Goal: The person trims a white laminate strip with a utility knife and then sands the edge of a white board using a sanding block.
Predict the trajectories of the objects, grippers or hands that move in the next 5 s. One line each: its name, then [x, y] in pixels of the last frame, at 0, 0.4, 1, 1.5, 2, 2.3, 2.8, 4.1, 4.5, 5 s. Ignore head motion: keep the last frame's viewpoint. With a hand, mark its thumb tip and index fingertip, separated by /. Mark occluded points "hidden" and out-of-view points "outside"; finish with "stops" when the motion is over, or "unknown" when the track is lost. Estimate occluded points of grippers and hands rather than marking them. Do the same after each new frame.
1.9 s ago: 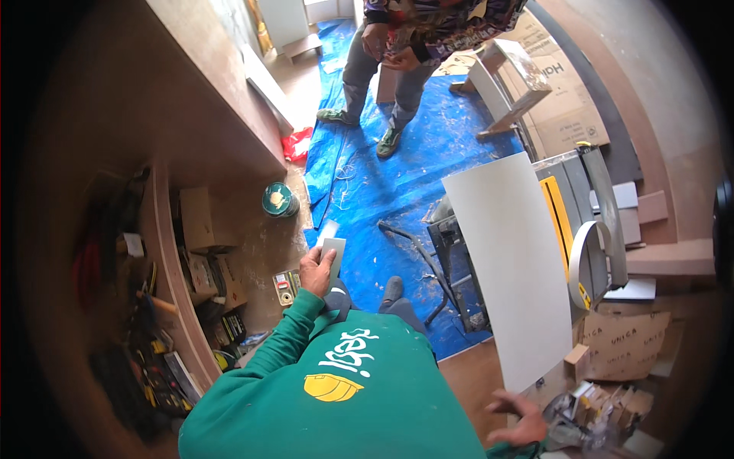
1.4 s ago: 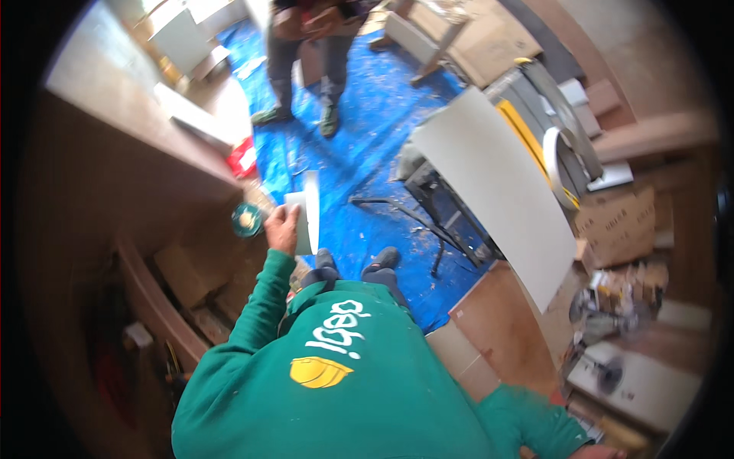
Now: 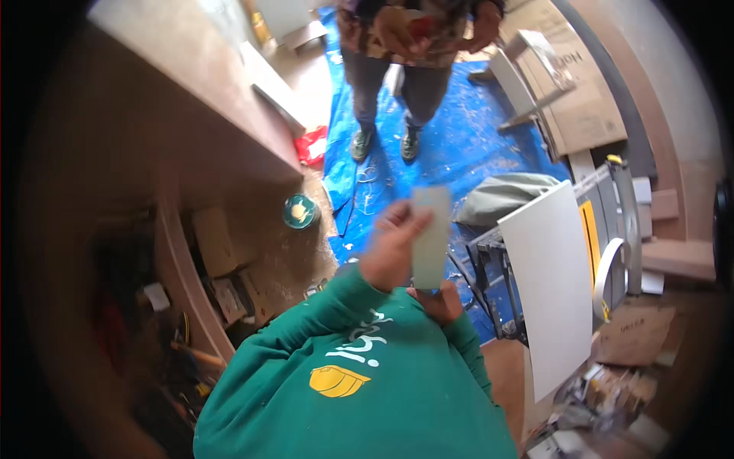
long white laminate strip: [430, 241] [452, 223] [481, 240] [478, 204] [462, 188] [489, 214] [480, 166] [473, 22] outside outside
left hand: [426, 216]/[435, 209] [422, 137]/[431, 140] [461, 149]/[463, 152] [447, 129]/[451, 127] [422, 65]/[432, 66] [390, 45]/[387, 59] [376, 56]/[371, 69] outside outside outside
right hand: [412, 302]/[415, 285] [464, 311]/[470, 302] [486, 321]/[493, 326] [499, 298]/[494, 307] [482, 287]/[490, 277] [493, 276]/[502, 264] [525, 228]/[525, 215] [493, 90]/[504, 66] [466, 53]/[475, 34] [481, 44]/[487, 26]

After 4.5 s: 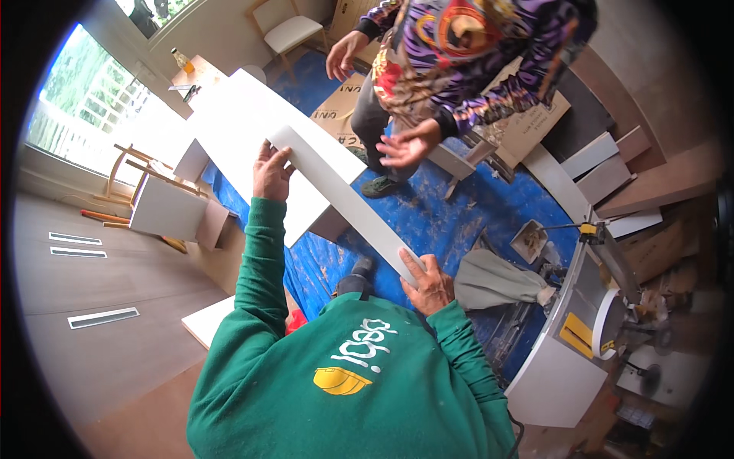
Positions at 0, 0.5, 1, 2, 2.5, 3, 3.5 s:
long white laminate strip: [342, 197] [348, 157] [365, 172] hidden hidden hidden hidden
left hand: [284, 148]/[278, 131] [299, 117]/[297, 106] [300, 111]/[301, 100] [473, 387]/[478, 383] [497, 385]/[512, 392] [498, 391]/[510, 397] [504, 364]/[512, 354]
right hand: [406, 280]/[404, 249] [416, 250]/[413, 221] [430, 275]/[435, 262] [372, 412]/[370, 410] outside unknown

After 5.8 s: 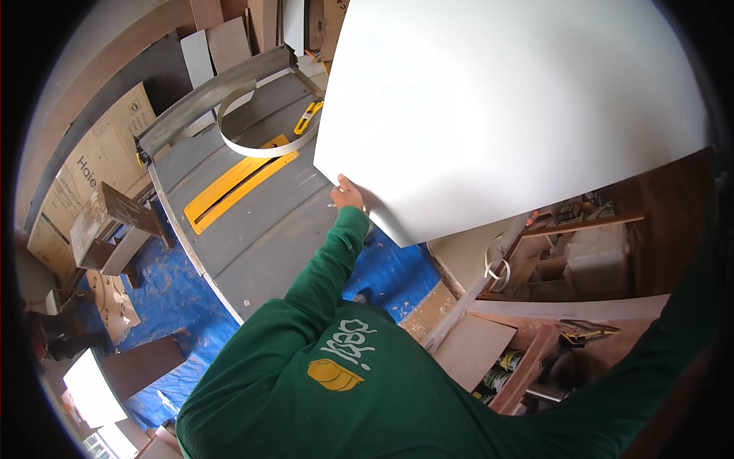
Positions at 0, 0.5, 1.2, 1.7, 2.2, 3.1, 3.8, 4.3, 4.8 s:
large white board: [493, 103] [434, 110] [157, 212] [247, 318] [287, 254] [310, 222] [276, 284] stops
sanding block: hidden hidden hidden hidden hidden hidden [472, 449] outside [497, 454]
left hand: [335, 172]/[338, 184] [324, 50]/[297, 28] unknown

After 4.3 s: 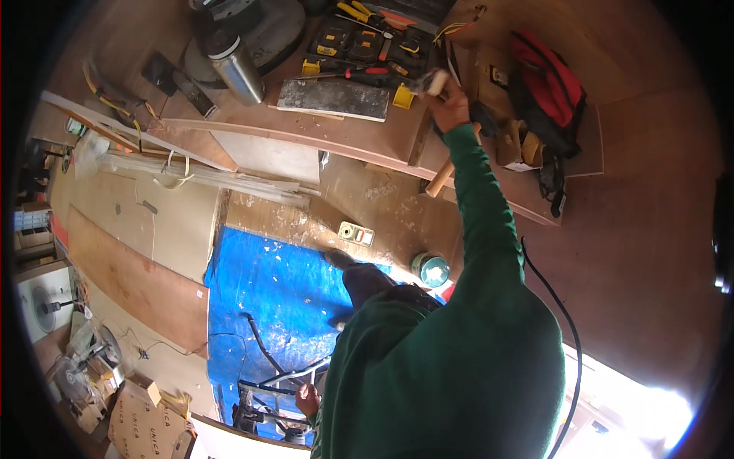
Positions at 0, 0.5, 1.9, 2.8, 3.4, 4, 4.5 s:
sanding block: [434, 84] [381, 188] [384, 447] [376, 449] [374, 449] [319, 442] [315, 443]
left hand: [309, 387]/[306, 384] [298, 388]/[288, 387] [309, 445]/[292, 457] stops
right hand: [433, 97]/[436, 78] [402, 152]/[352, 136] [382, 448]/[368, 445] [372, 448]/[361, 447] [370, 447]/[357, 448] [331, 445]/[319, 443] [325, 446]/[313, 443]

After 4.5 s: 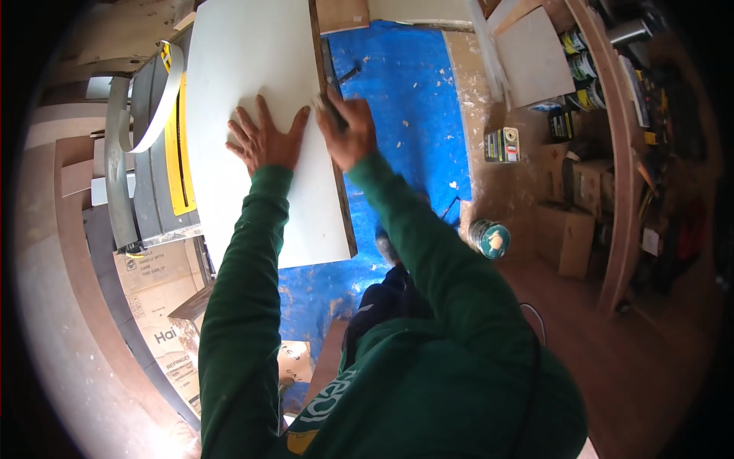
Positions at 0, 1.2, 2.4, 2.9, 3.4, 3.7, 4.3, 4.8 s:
sanding block: [331, 112] [350, 229] [335, 92] [322, 86] [309, 76] [297, 1] outside [309, 47]
right hand: [321, 137]/[329, 109] [341, 225]/[348, 198] [320, 108]/[332, 82] [312, 86]/[317, 64] [303, 80]/[309, 51] [292, 10]/outside [289, 5]/outside [300, 59]/[311, 32]

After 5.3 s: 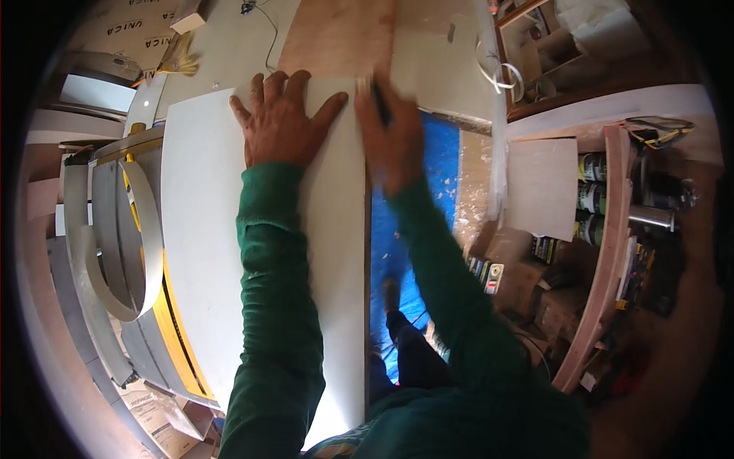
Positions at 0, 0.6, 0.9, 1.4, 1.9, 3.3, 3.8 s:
sanding block: [376, 103] [372, 209] [384, 62] [381, 84] [389, 84] [391, 125] [395, 102]
left hand: [338, 101]/[302, 74] [343, 108]/[296, 77] [348, 103]/[302, 72] [351, 108]/[307, 78] [353, 104]/[310, 76] [354, 98]/[305, 71] [345, 93]/[305, 75]
right hand: [361, 117]/[381, 92] [357, 200]/[377, 166] [362, 72]/[382, 57] [367, 96]/[386, 75] [367, 98]/[386, 73] [365, 143]/[386, 115] [374, 104]/[391, 83]

